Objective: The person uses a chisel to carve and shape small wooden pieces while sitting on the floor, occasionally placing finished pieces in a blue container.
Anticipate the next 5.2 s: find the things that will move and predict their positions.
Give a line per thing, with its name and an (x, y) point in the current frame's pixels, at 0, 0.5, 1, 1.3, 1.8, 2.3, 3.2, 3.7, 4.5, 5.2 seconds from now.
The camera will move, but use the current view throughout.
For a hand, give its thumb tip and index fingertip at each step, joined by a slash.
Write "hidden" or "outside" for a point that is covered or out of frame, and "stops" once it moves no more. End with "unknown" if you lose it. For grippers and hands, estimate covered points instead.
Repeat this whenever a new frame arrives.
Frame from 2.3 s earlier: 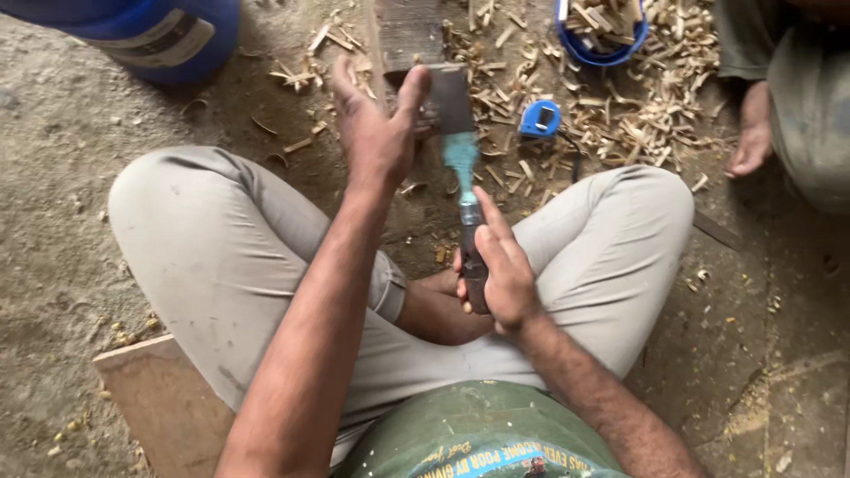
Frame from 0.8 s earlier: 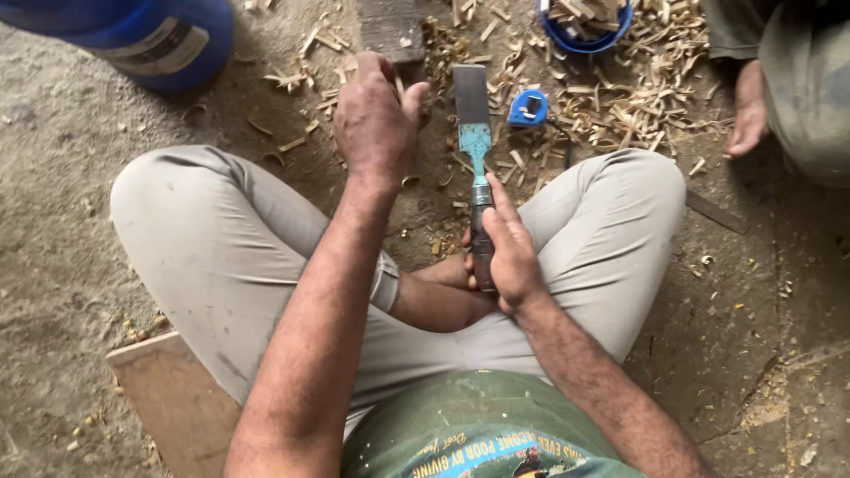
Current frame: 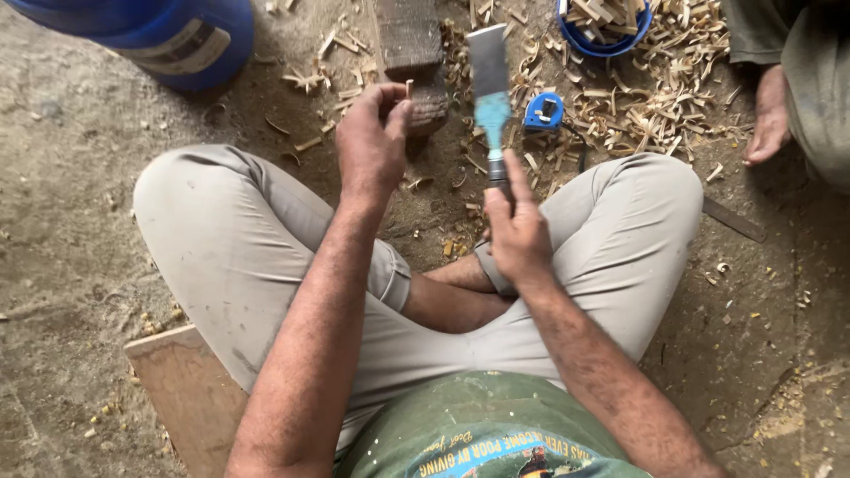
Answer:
chisel with teal neck and dark handle: (495, 143) (507, 180) (512, 177) (503, 177) (450, 208) (442, 188) (437, 210) (432, 185) (485, 186) (486, 184)
left hand: (407, 105)/(405, 93) (405, 96)/(397, 100) (413, 91)/(406, 101) (406, 80)/(399, 90) (445, 120)/(379, 104) (440, 90)/(362, 76) (431, 113)/(354, 101) (429, 89)/(362, 73) (407, 91)/(382, 90) (412, 98)/(406, 92)
right hand: (485, 195)/(504, 151) (489, 236)/(509, 208) (497, 230)/(516, 202) (514, 222)/(510, 203) (472, 253)/(470, 211) (465, 227)/(460, 192) (459, 248)/(454, 212) (452, 227)/(449, 191) (505, 215)/(502, 183) (503, 214)/(500, 182)

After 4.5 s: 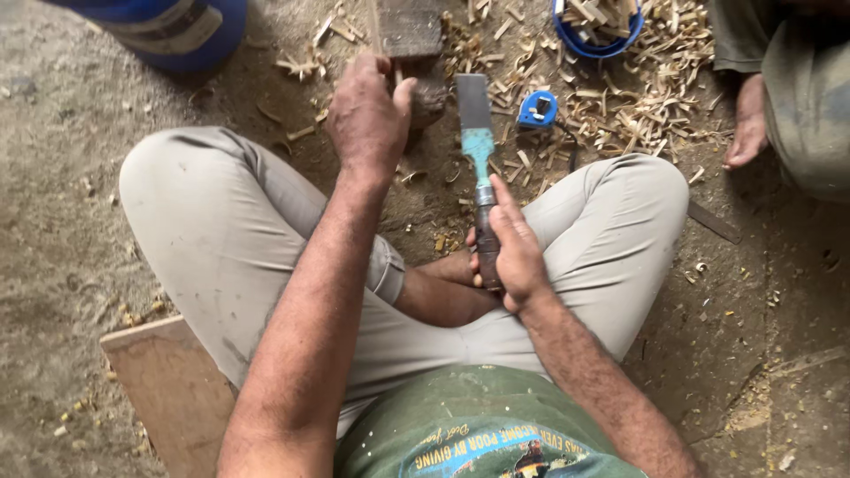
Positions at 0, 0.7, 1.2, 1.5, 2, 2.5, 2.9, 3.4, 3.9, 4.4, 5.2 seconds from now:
chisel with teal neck and dark handle: (483, 179) (488, 175) (499, 170) (454, 188) (439, 173) (440, 171) (522, 134) (501, 128) (479, 152) (507, 140) (507, 140)
small wooden peg: (398, 76) (408, 75) (409, 61) (419, 75) (419, 75) (419, 75) (419, 75) (420, 72) outside hidden hidden
left hand: (409, 81)/(384, 78) (414, 87)/(408, 82) (422, 72)/(401, 76) (444, 93)/(369, 73) (448, 88)/(366, 64) (446, 69)/(362, 40) (366, 49)/(362, 29) (418, 77)/(422, 70) (237, 10)/outside (356, 139)/(340, 115) (440, 191)/(424, 188)
right hand: (502, 209)/(499, 178) (499, 209)/(497, 178) (503, 215)/(502, 180) (469, 236)/(464, 198) (459, 228)/(455, 191) (454, 207)/(451, 172) (501, 174)/(508, 163) (477, 167)/(509, 133) (469, 173)/(496, 148) (490, 156)/(509, 142) (650, 65)/(658, 60)

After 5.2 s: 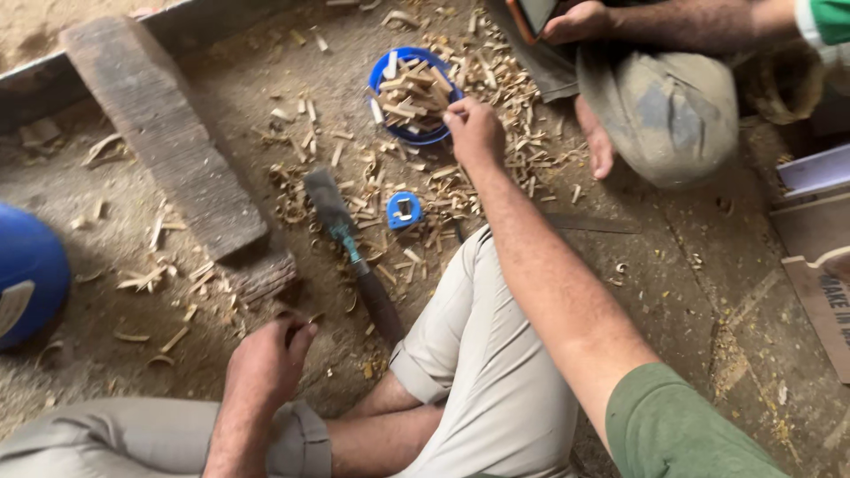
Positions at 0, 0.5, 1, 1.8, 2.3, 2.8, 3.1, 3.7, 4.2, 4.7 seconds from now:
small wooden peg: (448, 114) (431, 157) (370, 312) (353, 305) (349, 294) (356, 295) (367, 290) (360, 295) (349, 293) (341, 294)
left hand: (315, 327)/(303, 326) (316, 328)/(304, 325) (369, 333)/(370, 319) (343, 302)/(352, 292) (353, 304)/(353, 293) (348, 307)/(348, 292) (360, 316)/(359, 307) (366, 305)/(362, 302) (357, 298)/(355, 299) (339, 295)/(346, 298)
right hand: (446, 115)/(451, 107) (443, 162)/(446, 158) (382, 316)/(376, 302) (373, 315)/(373, 287) (366, 310)/(358, 288) (375, 292)/(366, 280) (379, 284)/(371, 268) (372, 295)/(373, 282) (373, 296)/(372, 276) (372, 301)/(365, 280)

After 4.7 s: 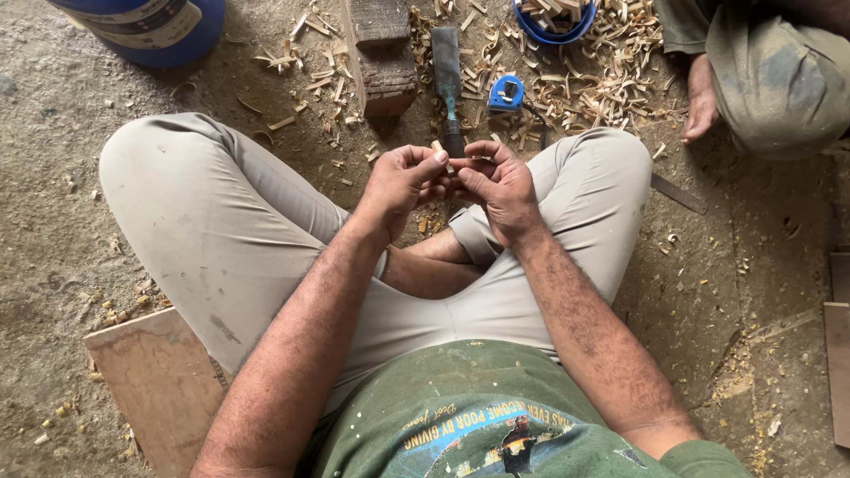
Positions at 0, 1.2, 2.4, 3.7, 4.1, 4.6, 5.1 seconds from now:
chisel with teal neck and dark handle: (452, 113) (453, 116) (415, 187) (418, 185) (412, 176) (404, 144) (403, 144)
small wooden peg: (441, 154) (390, 39) (367, 26) stops
left hand: (441, 152)/(442, 162) (387, 58)/(378, 64) (399, 107)/(400, 120) (399, 106)/(400, 121) (400, 129)/(417, 151) (389, 95)/(407, 117) (369, 35)/(345, 35)
right hand: (468, 170)/(468, 150) (434, 155)/(469, 118) (434, 215)/(419, 202) (436, 210)/(421, 201) (435, 201)/(416, 199) (418, 167)/(401, 171) (414, 176)/(410, 180)

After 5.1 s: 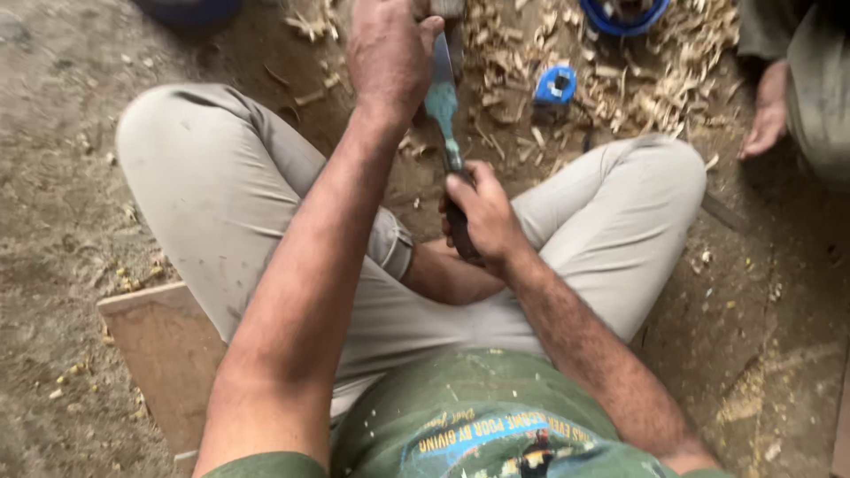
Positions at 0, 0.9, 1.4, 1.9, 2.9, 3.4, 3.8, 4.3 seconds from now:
chisel with teal neck and dark handle: (449, 139) (461, 183) (458, 173) (450, 133) (505, 170) (507, 168) (522, 157) (481, 169)
small wooden peg: (446, 31) (446, 31) (446, 31) (446, 31) (446, 31) (446, 31) (441, 45) (428, 33)
left hand: (433, 11)/(405, 6) (449, 90)/(443, 105) (449, 120)/(459, 147) (446, 75)/(458, 119) (441, 27)/(439, 18) (406, 32)/(394, 16) (436, 55)/(423, 59) (443, 47)/(396, 31)
right hand: (455, 176)/(450, 177) (483, 219)/(466, 200) (473, 206)/(456, 192) (461, 166)/(446, 155) (515, 200)/(498, 185) (492, 214)/(500, 192) (504, 209)/(515, 178) (499, 219)/(499, 182)

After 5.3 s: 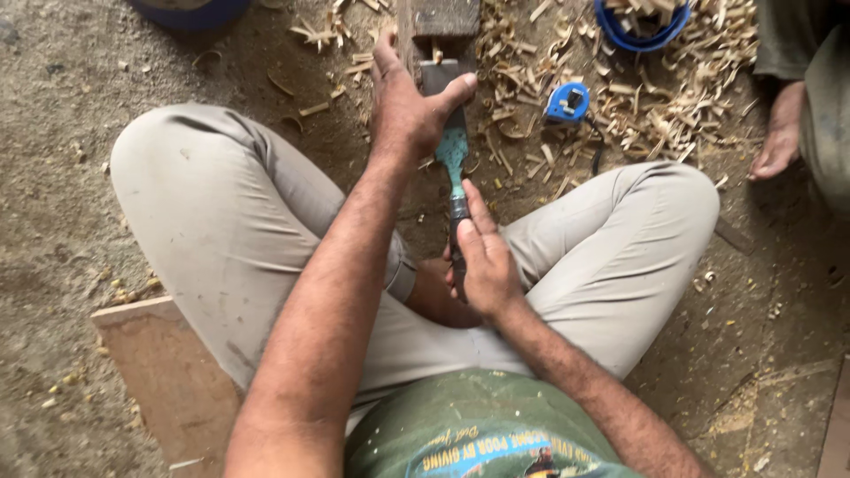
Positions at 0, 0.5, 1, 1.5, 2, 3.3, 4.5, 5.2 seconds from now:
chisel with teal neck and dark handle: (456, 179) (470, 162) (463, 195) (455, 178) (451, 153) (513, 176) (466, 168) (514, 187)
small wooden peg: (437, 54) (437, 54) (437, 54) (437, 54) (437, 54) (452, 40) (455, 36) hidden
left hand: (473, 82)/(380, 31) (445, 40)/(381, 26) (461, 94)/(380, 65) (472, 79)/(380, 40) (476, 45)/outside (453, 53)/(434, 62) (491, 60)/(392, 5) (453, 33)/(435, 33)
right hand: (465, 223)/(469, 180) (484, 207)/(487, 165) (477, 244)/(481, 200) (460, 227)/(469, 184) (451, 198)/(461, 156) (518, 211)/(521, 174) (473, 209)/(475, 166) (530, 218)/(525, 181)

